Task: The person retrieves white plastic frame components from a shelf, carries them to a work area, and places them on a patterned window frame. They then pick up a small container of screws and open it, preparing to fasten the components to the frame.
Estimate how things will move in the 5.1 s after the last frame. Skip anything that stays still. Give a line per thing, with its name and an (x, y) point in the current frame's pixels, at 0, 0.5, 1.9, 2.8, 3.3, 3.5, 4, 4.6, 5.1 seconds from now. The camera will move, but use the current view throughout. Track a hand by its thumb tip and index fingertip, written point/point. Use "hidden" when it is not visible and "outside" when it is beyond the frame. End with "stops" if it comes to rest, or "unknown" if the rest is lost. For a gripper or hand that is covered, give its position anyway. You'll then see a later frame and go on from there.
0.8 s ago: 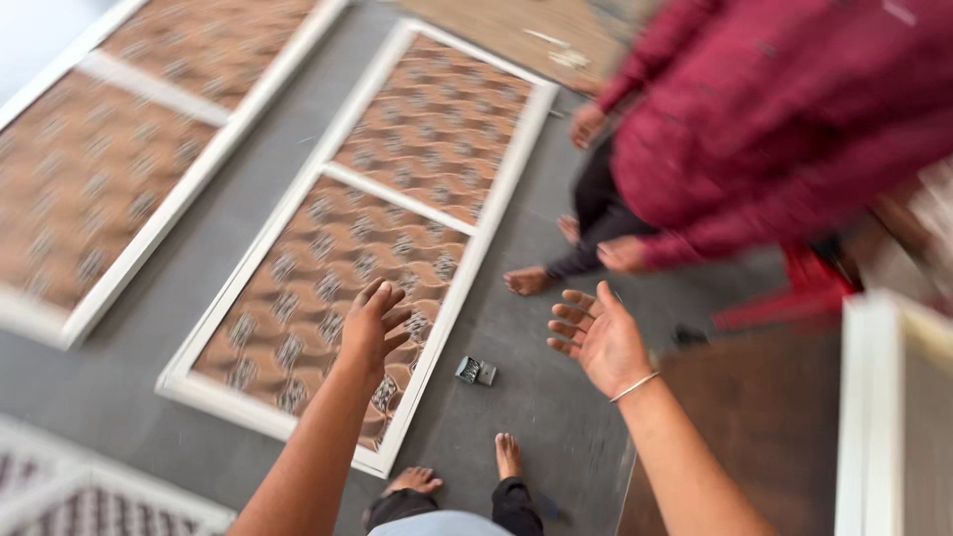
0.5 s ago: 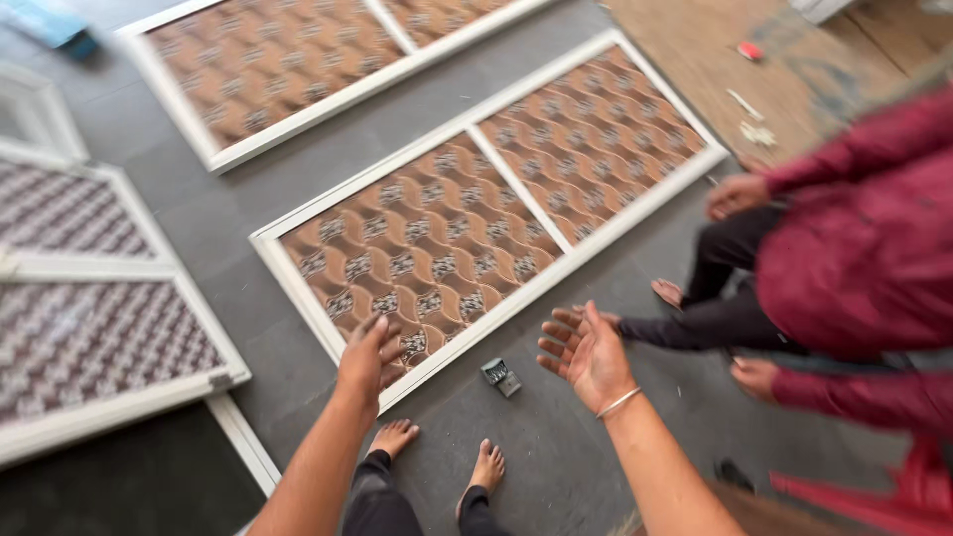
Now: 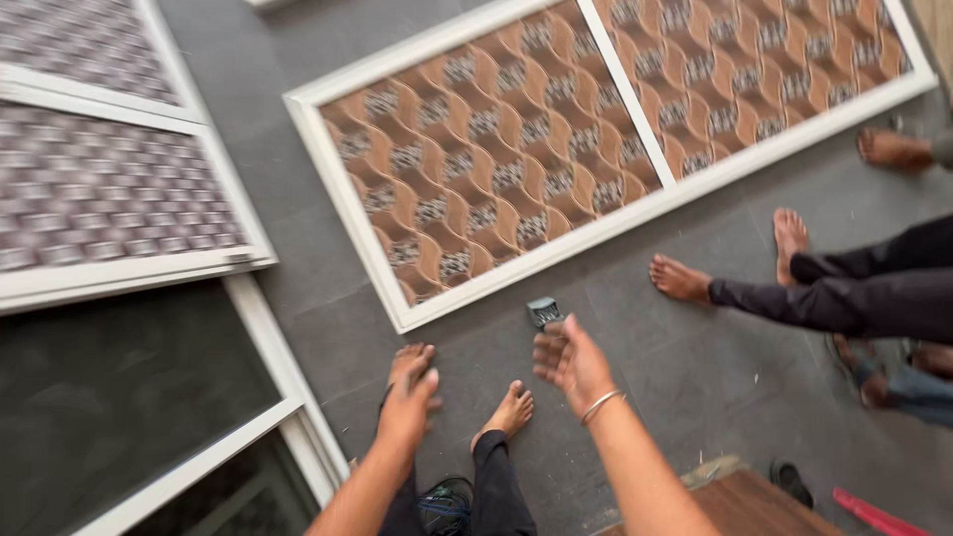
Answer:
shallow grey container lid: (551, 333) (551, 333) (551, 333) (551, 333) (551, 333) (551, 333) (552, 331) (562, 346) (527, 321)
handful of screws: hidden hidden hidden (580, 331) (564, 328) (566, 334) (607, 363) (580, 342) (527, 320)
left hand: (433, 379)/(425, 365) (485, 373)/(474, 355) (536, 325)/(554, 299) (527, 324)/(553, 298) (515, 326)/(539, 295) (518, 331)/(548, 295) (557, 357)/(580, 340) (555, 324)/(578, 337) (516, 302)/(540, 304)
right hand: (574, 322)/(550, 330) (537, 348)/(551, 342) (588, 308)/(574, 303) (593, 325)/(590, 326) (583, 324)/(575, 326) (580, 327)/(576, 328) (601, 344)/(598, 354) (587, 326)/(576, 338) (558, 306)/(552, 301)

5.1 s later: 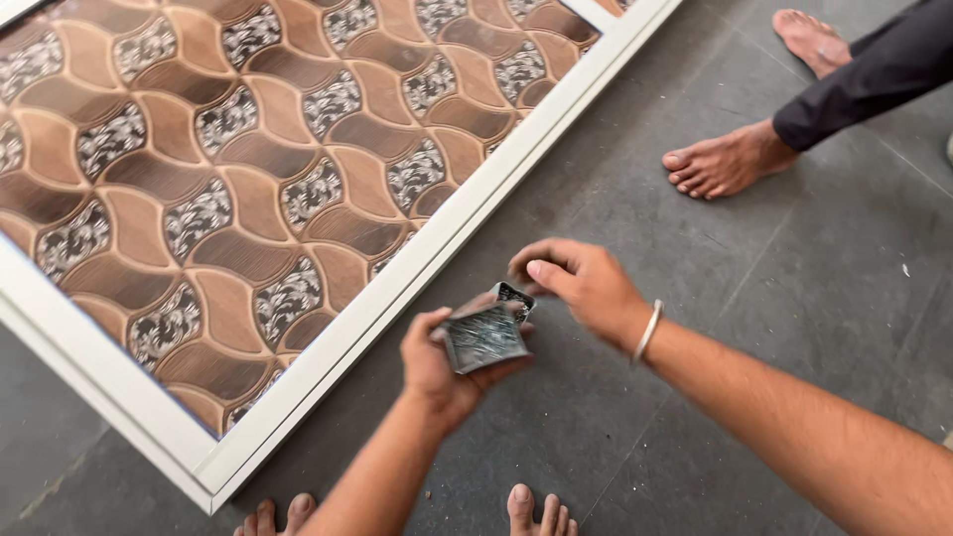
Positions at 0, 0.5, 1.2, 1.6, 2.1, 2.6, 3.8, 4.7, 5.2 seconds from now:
small grey screw container: (514, 299) (500, 314) (538, 313) (556, 323) (574, 310) (582, 329) (582, 337) (590, 358) (590, 358)
shallow grey container lid: (485, 338) (416, 333) (496, 335) (520, 337) (528, 345) (536, 352) (535, 358) (502, 341) (502, 341)
handful of screws: (485, 339) (417, 335) (496, 335) hidden hidden hidden hidden hidden hidden
left hand: (445, 311)/(498, 295) (374, 322)/(418, 296) (470, 304)/(504, 304) (494, 308)/(528, 307) (505, 315)/(537, 314) (514, 323)/(544, 320) (514, 326)/(535, 329) (483, 312)/(476, 317) (398, 232)/(381, 219)
right hand: (533, 273)/(516, 273) (492, 351)/(529, 259) (557, 344)/(536, 276) (571, 353)/(553, 286) (577, 349)/(557, 287) (587, 366)/(565, 302) (594, 369)/(592, 307) (568, 301)/(574, 291) (527, 323)/(534, 308)

